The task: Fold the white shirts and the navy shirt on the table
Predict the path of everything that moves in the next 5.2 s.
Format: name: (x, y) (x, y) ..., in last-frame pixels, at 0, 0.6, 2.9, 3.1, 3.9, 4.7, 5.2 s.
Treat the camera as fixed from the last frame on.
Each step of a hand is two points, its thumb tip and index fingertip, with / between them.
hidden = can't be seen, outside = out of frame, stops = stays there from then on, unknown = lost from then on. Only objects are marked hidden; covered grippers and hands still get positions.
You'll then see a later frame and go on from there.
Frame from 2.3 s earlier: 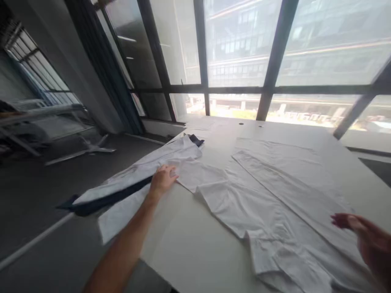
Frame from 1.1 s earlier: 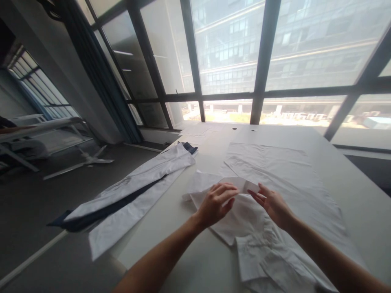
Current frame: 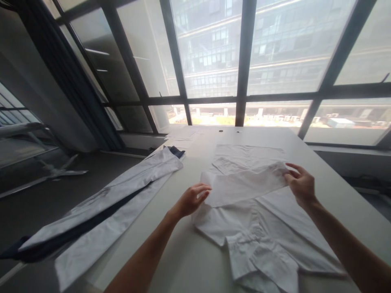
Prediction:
left hand: (209, 192)/(214, 192) (209, 199)/(213, 194) (211, 223)/(214, 213) (203, 223)/(203, 227) (206, 179)/(211, 174) (211, 178)/(215, 174) (222, 195)/(222, 184)
right hand: (283, 175)/(286, 163) (288, 146)/(284, 143) (281, 132)/(284, 124) unknown

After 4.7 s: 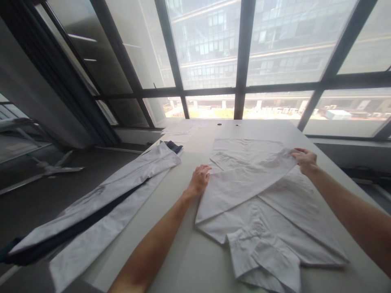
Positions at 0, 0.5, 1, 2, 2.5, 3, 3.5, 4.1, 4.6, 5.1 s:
left hand: (210, 174)/(214, 170) (221, 191)/(221, 180) (220, 190)/(216, 177) (227, 205)/(232, 191) (223, 187)/(225, 176) stops
right hand: (289, 154)/(294, 150) (288, 141)/(292, 136) (295, 162)/(297, 160) (285, 182)/(290, 174) (286, 182)/(291, 173) (286, 182)/(291, 173) (244, 174)/(243, 163) (281, 166)/(286, 161) (286, 165)/(290, 161) (287, 165)/(289, 162)

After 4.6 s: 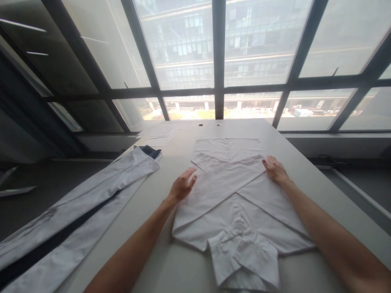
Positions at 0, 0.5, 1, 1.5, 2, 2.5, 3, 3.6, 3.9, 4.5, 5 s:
white long-sleeved shirt: (235, 192) (235, 192) (235, 192) (235, 192) (235, 192) (235, 192) (235, 191) (235, 174) stops
left hand: (196, 177)/(198, 170) (201, 212)/(207, 199) (192, 201)/(200, 190) (200, 218)/(206, 200) (188, 197)/(192, 187) (194, 200)/(196, 186) (200, 192)/(201, 179) (208, 176)/(208, 166) (187, 163)/(190, 154) (201, 169)/(204, 163) (212, 179)/(213, 171)
right hand: (264, 161)/(267, 157) (265, 161)/(267, 158) (265, 164)/(267, 160) (271, 160)/(269, 159) (298, 159)/(292, 156) (274, 160)/(271, 155) (266, 189)/(269, 178) (263, 173)/(265, 165) stops

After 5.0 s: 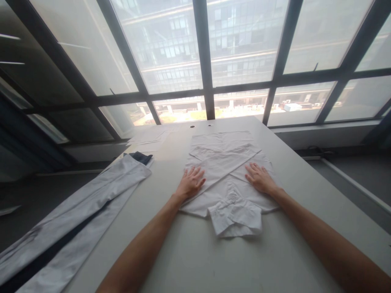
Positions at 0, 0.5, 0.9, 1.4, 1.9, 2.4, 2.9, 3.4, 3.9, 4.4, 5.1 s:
left hand: (204, 180)/(205, 171) (200, 192)/(202, 181) (198, 190)/(201, 179) (206, 197)/(210, 183) (204, 204)/(219, 196) (215, 216)/(224, 206) (213, 203)/(219, 197) (211, 199)/(204, 176) (211, 199)/(215, 190) (209, 201)/(216, 198) (220, 219)/(227, 200)

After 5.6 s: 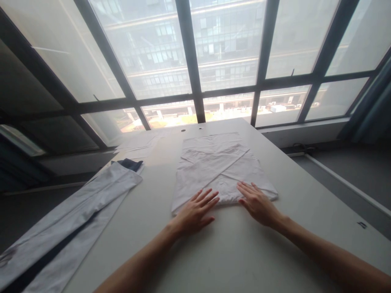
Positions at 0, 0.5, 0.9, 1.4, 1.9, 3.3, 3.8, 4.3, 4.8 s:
right hand: (238, 201)/(233, 188) (233, 209)/(228, 193) (234, 206)/(230, 192) (235, 206)/(230, 193) (235, 206)/(230, 192) (236, 204)/(230, 193) (251, 198)/(241, 188) (251, 198)/(244, 183) (244, 201)/(240, 203)

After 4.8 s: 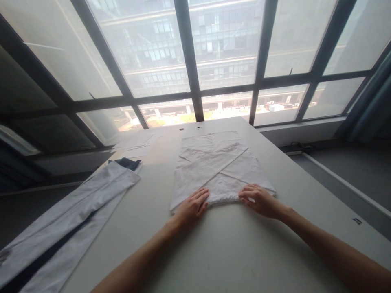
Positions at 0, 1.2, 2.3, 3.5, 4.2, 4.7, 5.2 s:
white long-sleeved shirt: (218, 169) (218, 169) (220, 169) (220, 175) (221, 176) (221, 179) (221, 180)
left hand: (207, 203)/(212, 195) (182, 182)/(185, 182) (197, 194)/(201, 189) (195, 192)/(200, 185) (194, 198)/(198, 191) (163, 230)/(171, 220) (149, 224)/(155, 225)
right hand: (243, 199)/(238, 201) (237, 205)/(233, 201) (244, 194)/(244, 189) (259, 177)/(258, 172) (254, 189)/(253, 193) (267, 200)/(263, 200) (290, 211)/(288, 210)

